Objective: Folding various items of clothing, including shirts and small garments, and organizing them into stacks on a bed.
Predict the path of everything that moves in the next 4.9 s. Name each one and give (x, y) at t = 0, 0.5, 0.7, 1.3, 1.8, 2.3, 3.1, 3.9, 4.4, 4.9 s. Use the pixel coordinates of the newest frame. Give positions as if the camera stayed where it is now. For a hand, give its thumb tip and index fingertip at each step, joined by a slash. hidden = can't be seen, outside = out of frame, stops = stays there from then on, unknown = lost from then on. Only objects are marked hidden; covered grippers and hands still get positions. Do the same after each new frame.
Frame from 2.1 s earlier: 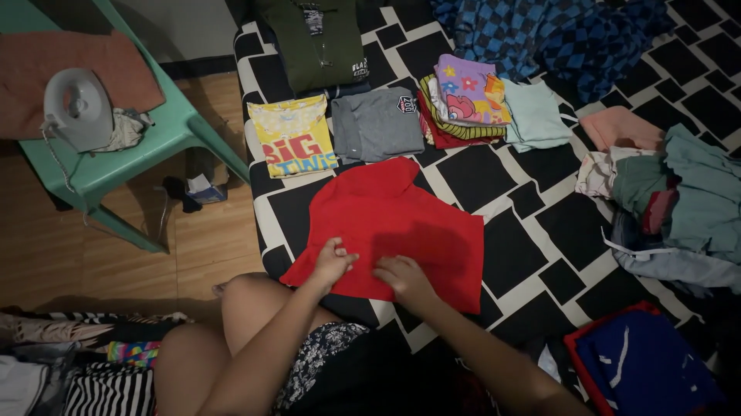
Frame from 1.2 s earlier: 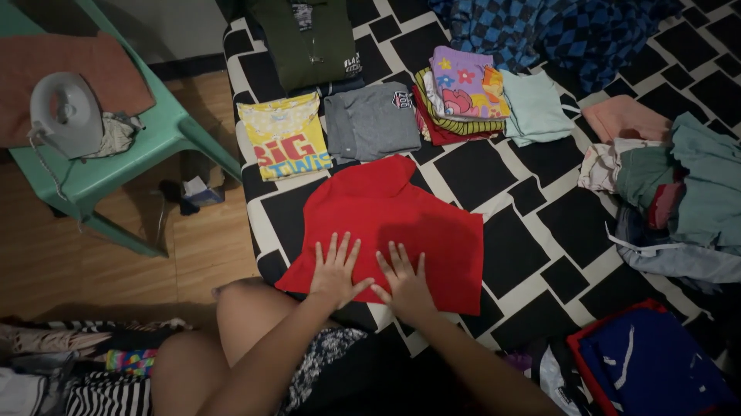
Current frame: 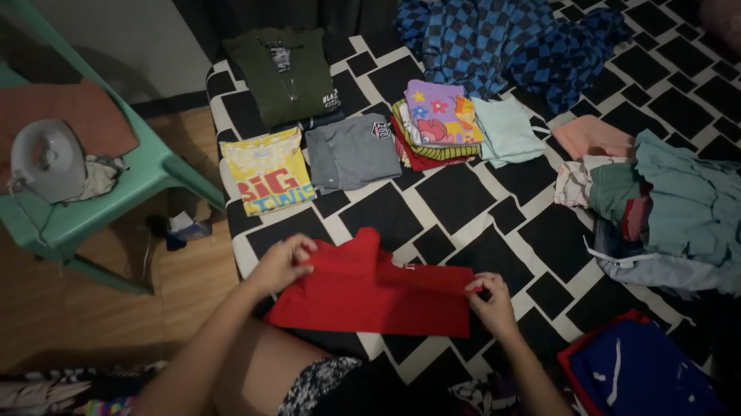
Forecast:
red T-shirt with white lettering: (370, 291) (374, 299) (372, 301) (368, 294) (367, 296) (366, 296) (369, 297) (371, 301) (369, 295) (348, 296)
left hand: (313, 268)/(313, 251) (301, 310)/(304, 302) (312, 302)/(309, 293) (329, 285)/(321, 288) (288, 259)/(289, 257) (299, 262)/(300, 243) (340, 281)/(336, 268) (372, 299)/(358, 268) (383, 298)/(375, 271) (400, 297)/(387, 275)
right hand: (470, 293)/(470, 288) (464, 320)/(461, 310) (440, 314)/(440, 296) (380, 286)/(386, 268) (371, 286)/(382, 279) (375, 290)/(380, 276) (398, 280)/(397, 283) (450, 295)/(481, 289) (435, 298)/(450, 287) (405, 314)/(403, 296)

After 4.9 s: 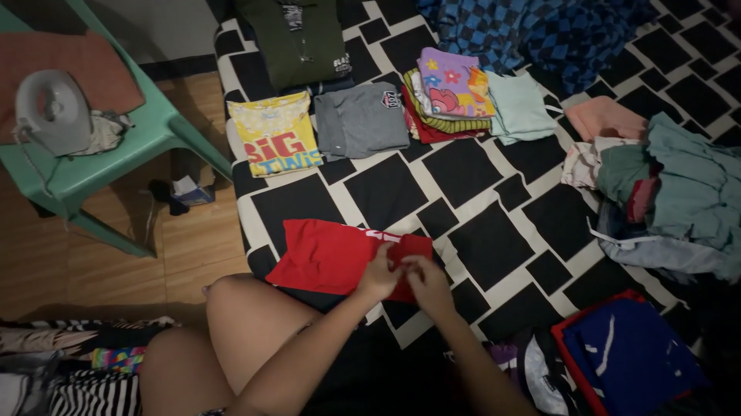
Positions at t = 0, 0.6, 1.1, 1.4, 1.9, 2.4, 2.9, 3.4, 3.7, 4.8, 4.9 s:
red T-shirt with white lettering: (353, 260) (350, 257) (356, 261) (348, 262) (337, 259) (339, 258) (347, 262) (351, 244) (370, 271) (373, 278) (374, 278)
left hand: (404, 264)/(392, 243) (398, 292)/(403, 257) (427, 254)/(414, 254) (372, 246)/(384, 252) (310, 239)/(318, 246) (312, 232)/(308, 238) (311, 239)/(309, 222) (323, 235)/(348, 236) (339, 243)/(355, 250) (347, 254)/(347, 229) (353, 262)/(353, 243)
right hand: (408, 280)/(407, 263) (399, 280)/(421, 243) (403, 277)/(418, 249) (378, 297)/(375, 260) (333, 275)/(336, 247) (323, 287)/(329, 252) (359, 253)/(389, 235) (353, 277)/(358, 239) (368, 309)/(360, 293) (387, 259)/(413, 237) (382, 259)/(405, 222)

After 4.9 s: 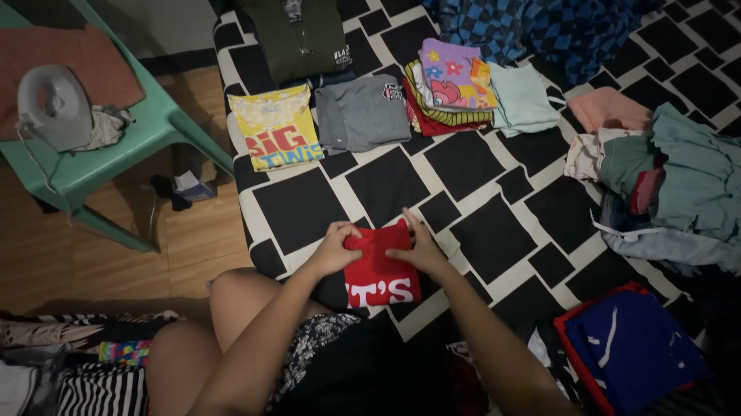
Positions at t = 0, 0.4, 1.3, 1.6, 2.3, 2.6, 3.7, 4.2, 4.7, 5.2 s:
red T-shirt with white lettering: (380, 267) (382, 262) (380, 271) (382, 278) (372, 225) (366, 224) (369, 221) (363, 227) (368, 232) (372, 233)
left hand: (358, 252)/(358, 233) (363, 249)/(351, 226) (352, 261)/(355, 255) (349, 259)/(364, 242) (337, 201)/(339, 212) (344, 201)/(339, 207) (353, 219)/(356, 196) (361, 258)/(334, 239) (366, 252)/(341, 244) (364, 222)/(368, 232)
right hand: (387, 248)/(410, 212) (397, 255)/(402, 234) (407, 298)/(409, 280) (413, 311)/(413, 294) (368, 201)/(368, 195) (367, 191)/(372, 195) (344, 263)/(364, 219) (376, 225)/(400, 203) (384, 238)/(399, 242) (389, 251)/(398, 252)

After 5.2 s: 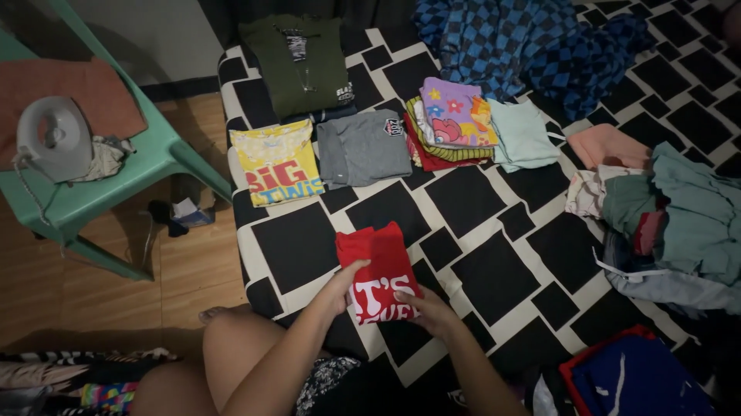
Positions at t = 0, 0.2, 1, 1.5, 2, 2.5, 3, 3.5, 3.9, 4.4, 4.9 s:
red T-shirt with white lettering: (377, 274) (380, 269) (379, 136) stops
light teal ruffled skirt: (700, 214) (700, 214) (700, 214) (700, 214) (715, 227) (608, 272) (449, 294) (404, 283) (392, 329) (411, 314) (382, 274)
left hand: (368, 260)/(372, 269) (367, 249)/(376, 252) (364, 160)/(347, 149) (380, 246)/(376, 215) (377, 276)/(374, 261) (396, 287)/(386, 270) (335, 286)/(326, 268) (377, 319)/(379, 307) (408, 309)/(400, 277) (364, 203)/(353, 183) (273, 152)/(290, 123)
right hand: (394, 292)/(402, 290) (400, 284)/(402, 286) (403, 170)/(407, 167) (590, 233)/(629, 233) (653, 251)/(670, 252) (470, 312)/(460, 303) (491, 333)/(508, 321) (474, 301)/(476, 296) (438, 305)/(449, 265) (486, 240)/(444, 234) (502, 217)/(483, 187)

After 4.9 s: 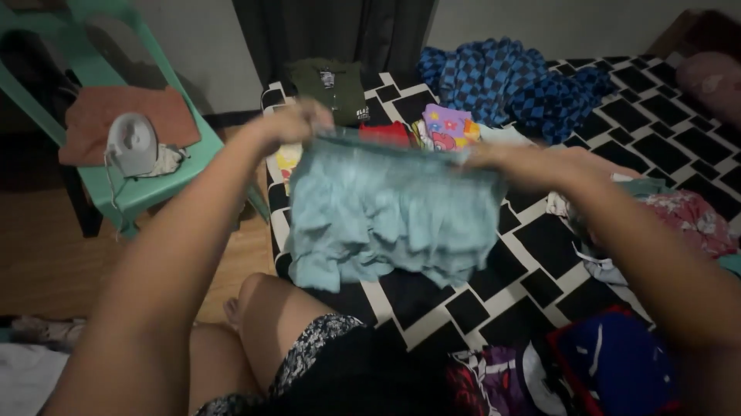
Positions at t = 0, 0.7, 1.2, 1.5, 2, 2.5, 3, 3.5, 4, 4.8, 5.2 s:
light teal ruffled skirt: (391, 210) (394, 257) (400, 178) (385, 165) (452, 218) (435, 263) (395, 235) (411, 211) (408, 193) (397, 252) (396, 264)
left hand: (314, 136)/(326, 119) (315, 209)/(339, 205) (308, 110)/(325, 103) (298, 219)/(305, 215) (343, 229)/(349, 202) (391, 214)/(394, 207) (383, 161)/(389, 167) (402, 184)/(391, 126) (407, 160)/(412, 137) (363, 323)/(379, 311) (363, 328)/(381, 318)
right hand: (475, 171)/(461, 155) (501, 220)/(475, 220) (515, 124)/(523, 114) (490, 247)/(478, 227) (527, 172)/(531, 155) (457, 156)/(456, 142) (399, 179)/(403, 156) (423, 165)/(438, 133) (432, 149)/(431, 122) (396, 312)/(386, 291) (400, 258)/(396, 235)

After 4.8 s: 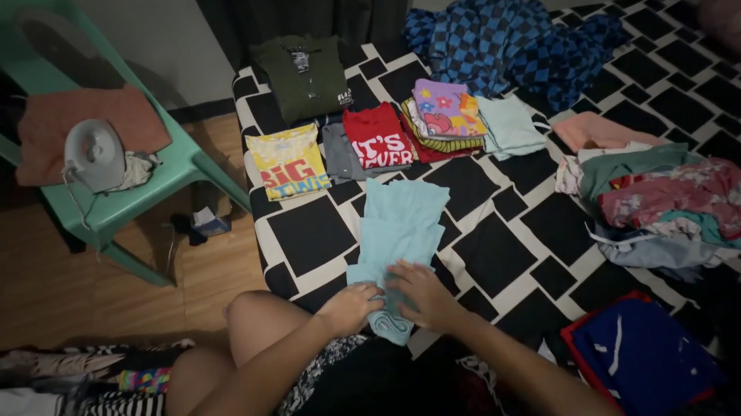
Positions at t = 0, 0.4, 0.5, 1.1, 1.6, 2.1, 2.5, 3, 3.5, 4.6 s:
left hand: (364, 321)/(379, 307) (364, 325)/(382, 314) (367, 330)/(386, 314) (381, 343)/(388, 320) (377, 329)/(394, 310) (383, 324)/(398, 306) (384, 329)/(398, 309) (388, 329)/(391, 316) (390, 321)/(397, 263) (392, 325)/(396, 271)
right hand: (397, 311)/(386, 289) (400, 248)/(395, 223) (402, 234)/(400, 210) (419, 219)/(420, 201) (424, 285)/(428, 280) (423, 290)/(423, 278) (437, 269)/(438, 267) (400, 270)/(391, 248) (397, 242)/(390, 220) (392, 270)/(384, 257)

